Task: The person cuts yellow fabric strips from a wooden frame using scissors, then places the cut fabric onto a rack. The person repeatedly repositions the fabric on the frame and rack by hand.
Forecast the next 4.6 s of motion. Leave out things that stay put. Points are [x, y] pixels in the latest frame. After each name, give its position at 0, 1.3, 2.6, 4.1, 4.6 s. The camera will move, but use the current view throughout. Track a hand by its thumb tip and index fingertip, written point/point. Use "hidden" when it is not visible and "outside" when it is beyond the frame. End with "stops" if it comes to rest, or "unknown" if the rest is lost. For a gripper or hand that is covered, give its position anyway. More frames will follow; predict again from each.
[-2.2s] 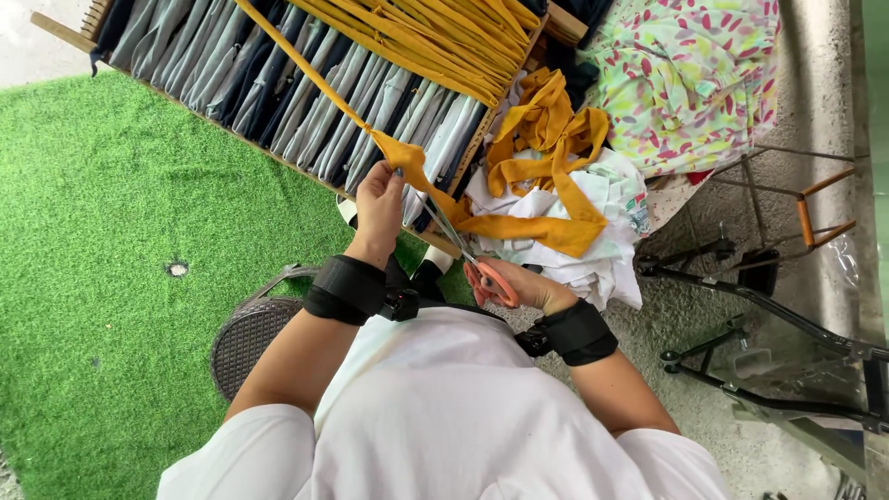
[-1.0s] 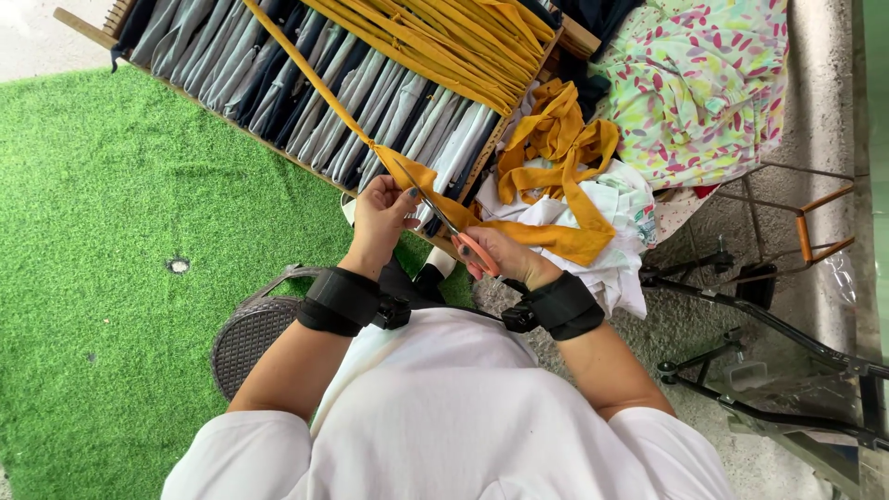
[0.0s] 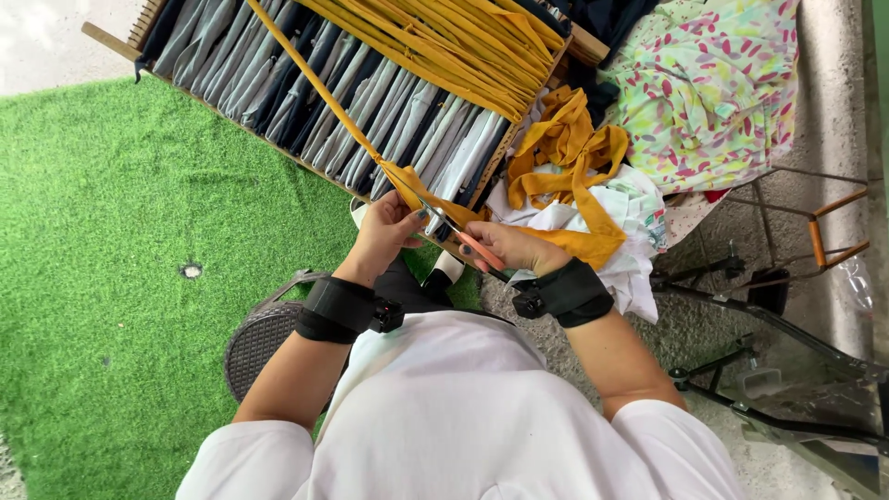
orange-handled scissors: [458, 233] [462, 231] [463, 197] [479, 159] [485, 176]
long yellow fabric strip: [411, 187] [418, 202] [439, 204] [448, 168] [449, 181]
left hand: [423, 211]/[425, 200] [409, 196]/[423, 197] [426, 195]/[440, 201] [447, 189]/[427, 123] [439, 166]/[443, 156]
right hand: [467, 242]/[462, 247] [471, 247]/[463, 252] [461, 225]/[458, 229] [463, 189]/[461, 181] [470, 209]/[475, 211]

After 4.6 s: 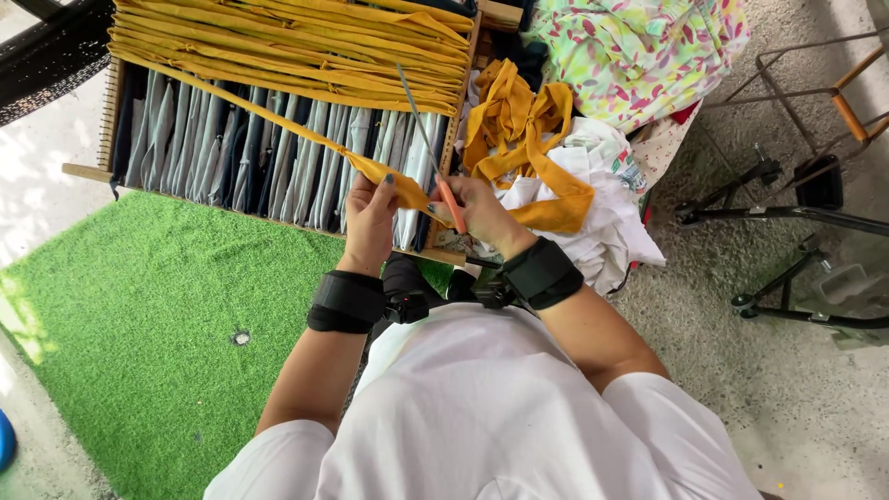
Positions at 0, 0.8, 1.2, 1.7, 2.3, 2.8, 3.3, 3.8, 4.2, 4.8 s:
orange-handled scissors: [435, 169] [475, 238] [476, 241] [481, 242] [474, 239] [472, 237] [470, 234] [464, 231] [460, 229] [445, 220]
left hand: [388, 179]/[390, 168] [409, 197]/[382, 160] [412, 204]/[384, 160] [420, 203]/[394, 162] [425, 209]/[402, 169] [425, 209]/[403, 170] [426, 211]/[399, 164] [428, 211]/[401, 164] [409, 194]/[413, 184] [417, 202]/[421, 189]
right hand: [433, 207]/[441, 206] [483, 269]/[480, 269] [488, 272]/[485, 269] [488, 270]/[487, 266] [481, 267]/[477, 265] [473, 262]/[471, 262] [469, 256]/[472, 259] [458, 245]/[466, 254] [465, 248]/[467, 255] [448, 241]/[459, 252]

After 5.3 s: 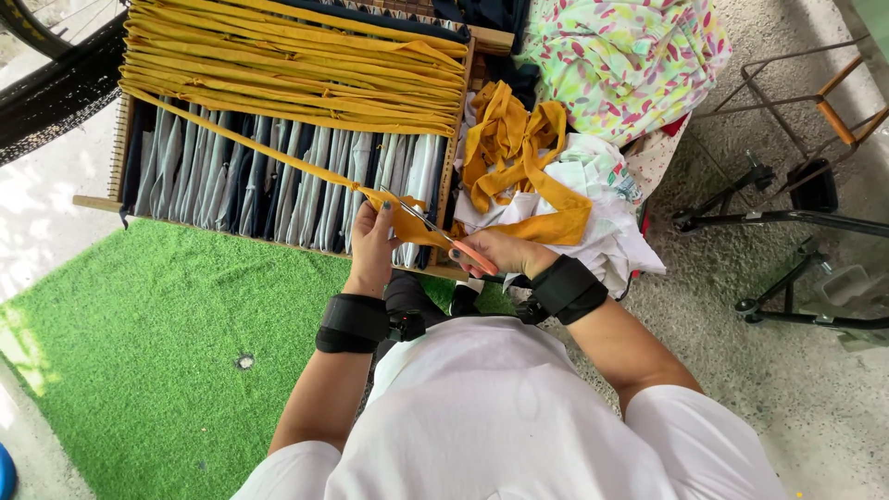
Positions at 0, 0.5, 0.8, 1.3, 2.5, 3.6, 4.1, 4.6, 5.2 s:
orange-handled scissors: [447, 237] [443, 236] [436, 234] [566, 97] [570, 70] stops
long yellow fabric strip: [403, 222] [401, 228] [406, 230] [414, 215] [402, 128] [421, 136] [427, 132] stops
left hand: [386, 205]/[392, 201] [390, 208]/[396, 201] [393, 206]/[400, 203] [391, 198]/[403, 194] [339, 109]/[350, 101] [402, 148]/[407, 140] [415, 139]/[412, 129] [414, 135]/[412, 122] [411, 131]/[412, 124]
right hand: [454, 257]/[460, 267] [449, 258]/[455, 265] [444, 255]/[451, 264] [552, 136]/[550, 141] [393, 192]/[400, 187] [416, 160]/[425, 121] [437, 135]/[443, 131] [438, 132]/[442, 127] [439, 133]/[439, 122]

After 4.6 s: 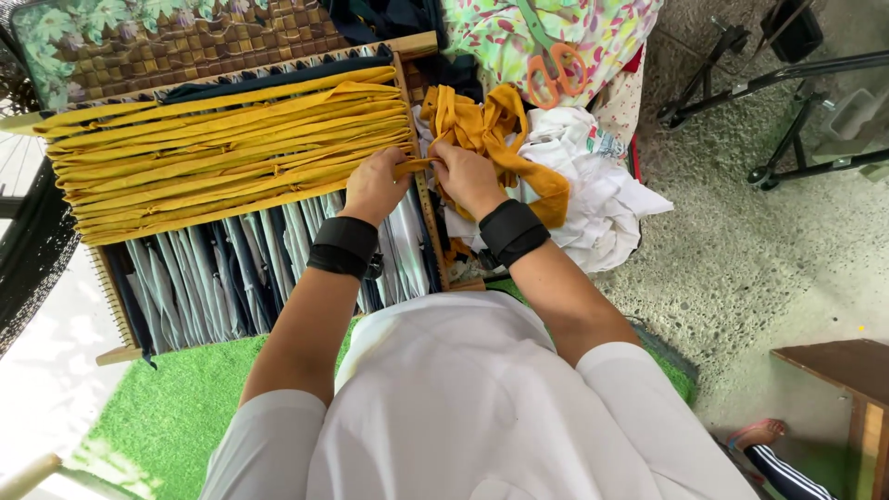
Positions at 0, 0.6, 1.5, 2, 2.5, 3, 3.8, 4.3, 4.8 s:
long yellow fabric strip: [420, 164] [420, 160] [421, 164] [410, 161] [415, 186] [410, 194] [417, 214] [413, 251] [460, 231]
left hand: [409, 173]/[402, 160] [405, 169]/[402, 161] [407, 167]/[406, 165] [402, 167]/[403, 165] [403, 172]/[402, 172] [403, 176]/[401, 168] [398, 181]/[402, 177] [406, 232]/[402, 234] [388, 221]/[374, 212]
right hand: [433, 162]/[435, 154] [435, 163]/[431, 153] [427, 178]/[424, 162] [414, 167]/[422, 165] [413, 210]/[414, 196] [411, 218]/[412, 217] [426, 247]/[429, 240] [415, 288]/[409, 262] [575, 225]/[573, 228]

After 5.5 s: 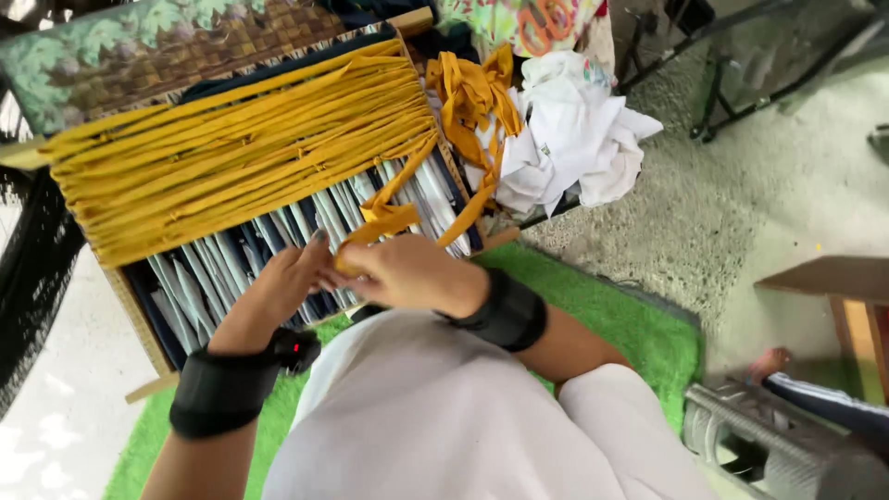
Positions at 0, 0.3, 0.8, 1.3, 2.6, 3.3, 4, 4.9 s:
long yellow fabric strip: [378, 226] [290, 256] [335, 260] [338, 268] [209, 297] [210, 311] [235, 339] [244, 328]
left hand: [331, 248]/[339, 269] [235, 274]/[257, 278] [150, 301]/[159, 307] [150, 327]/[141, 313] [66, 327]/[80, 328] [81, 309]/[79, 305] [72, 308]/[74, 306] [82, 321]/[84, 317]
right hand: [361, 285]/[367, 269] [303, 326]/[299, 304] [561, 160]/[561, 159] [507, 182]/[508, 157] [235, 272]/[220, 249] [223, 307]/[221, 302] [245, 343]/[248, 339] [252, 328]/[253, 326]

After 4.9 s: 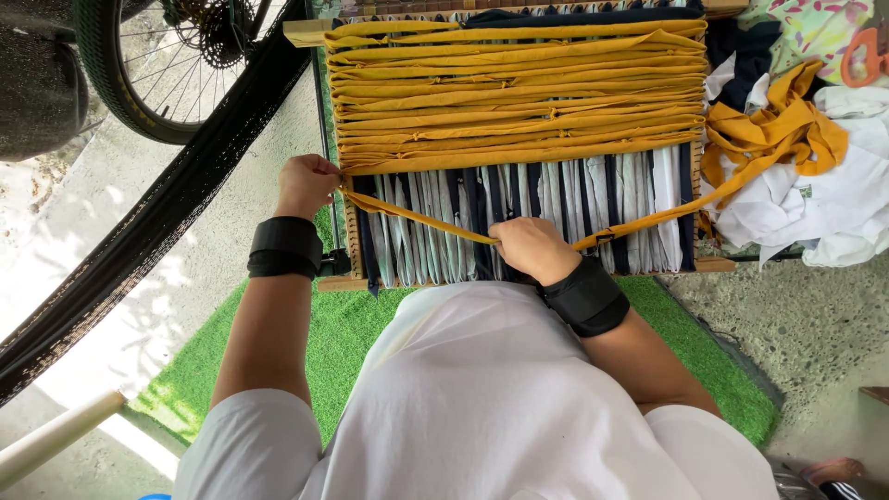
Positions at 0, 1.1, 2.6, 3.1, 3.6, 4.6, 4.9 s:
long yellow fabric strip: [479, 239] [581, 205] [716, 172] [735, 175] [735, 179] [728, 183] [714, 185]
left hand: [336, 178]/[336, 175] [338, 169]/[337, 169] [638, 146]/[643, 131] [718, 176]/[714, 166] [699, 167]/[717, 156] [700, 199]/[703, 171] [678, 165]/[687, 156]
right hand: [500, 243]/[497, 241] [658, 227]/[665, 214] [747, 188]/[750, 167] [761, 185]/[766, 175] [759, 192]/[774, 161] [770, 160]/[772, 152] [885, 79]/outside

